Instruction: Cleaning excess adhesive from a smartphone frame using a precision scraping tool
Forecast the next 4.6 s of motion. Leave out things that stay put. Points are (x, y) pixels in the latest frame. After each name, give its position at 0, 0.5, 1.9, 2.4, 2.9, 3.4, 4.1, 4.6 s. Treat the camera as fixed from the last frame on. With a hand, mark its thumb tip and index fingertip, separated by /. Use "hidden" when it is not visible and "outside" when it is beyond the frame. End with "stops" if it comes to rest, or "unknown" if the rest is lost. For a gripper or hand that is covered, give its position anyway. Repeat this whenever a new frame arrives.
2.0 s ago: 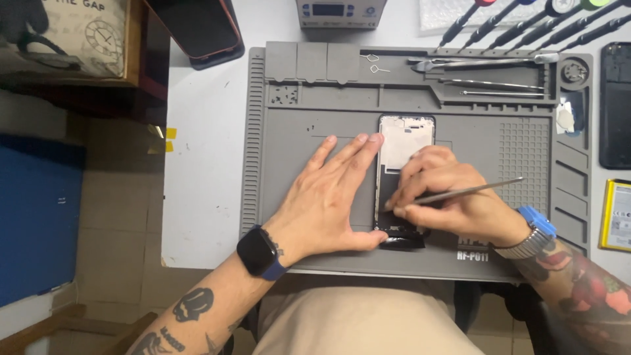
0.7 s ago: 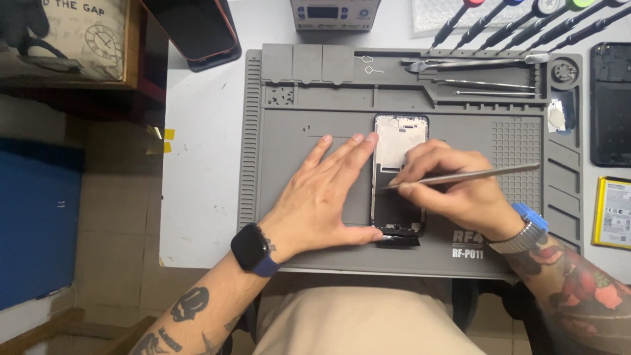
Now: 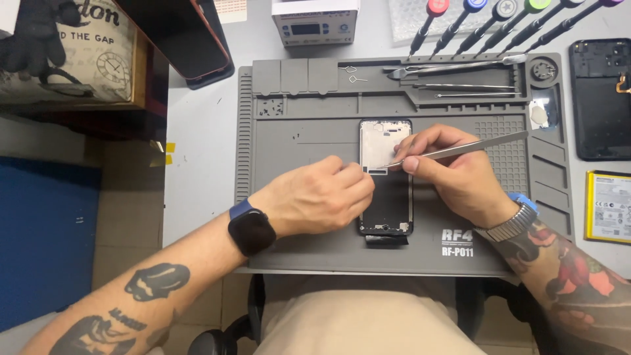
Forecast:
metal precision scraping tool: (452, 151) (452, 153) (424, 203) (422, 202) (423, 200) (422, 201) (422, 199) (425, 192)
left hand: (360, 197)/(356, 191) (324, 154)/(318, 153) (358, 235)/(358, 164) stops
right hand: (404, 160)/(412, 154) (396, 165)/(403, 158) (373, 225)/(379, 221) (374, 225)/(381, 222) (374, 225)/(379, 221) (372, 224)/(379, 221) (372, 221)/(376, 218) (373, 217)/(378, 214)

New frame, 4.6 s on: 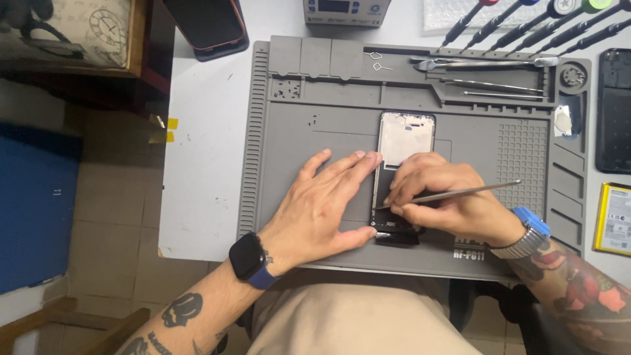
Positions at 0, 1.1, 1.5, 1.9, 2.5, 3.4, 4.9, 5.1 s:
metal precision scraping tool: (450, 194) (450, 192) (453, 190) (452, 190) (452, 189) (450, 197) (455, 176) (457, 174)
right hand: (392, 216)/(396, 213) (393, 212)/(397, 210) (394, 202)/(398, 199) (394, 199)/(396, 197) (396, 202)/(399, 204) (397, 213)/(398, 213) (398, 179)/(405, 178) (399, 177)/(404, 174)

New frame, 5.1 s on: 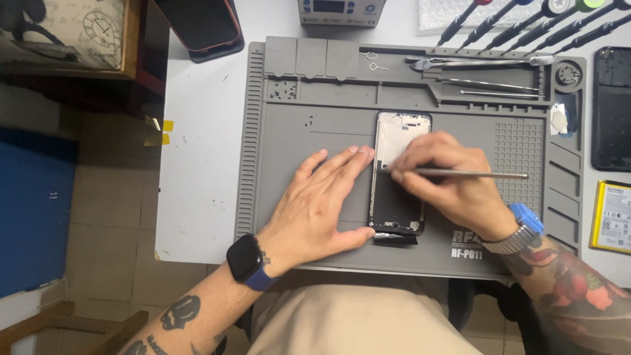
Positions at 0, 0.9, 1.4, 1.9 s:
metal precision scraping tool: (453, 174) (452, 173) (451, 178) (448, 144)
left hand: (369, 233)/(367, 154) (369, 232)/(368, 154) (369, 233)/(367, 153) (369, 233)/(367, 176)
right hand: (396, 177)/(401, 174) (395, 178)/(400, 177) (393, 183)/(400, 183) (394, 169)/(397, 162)

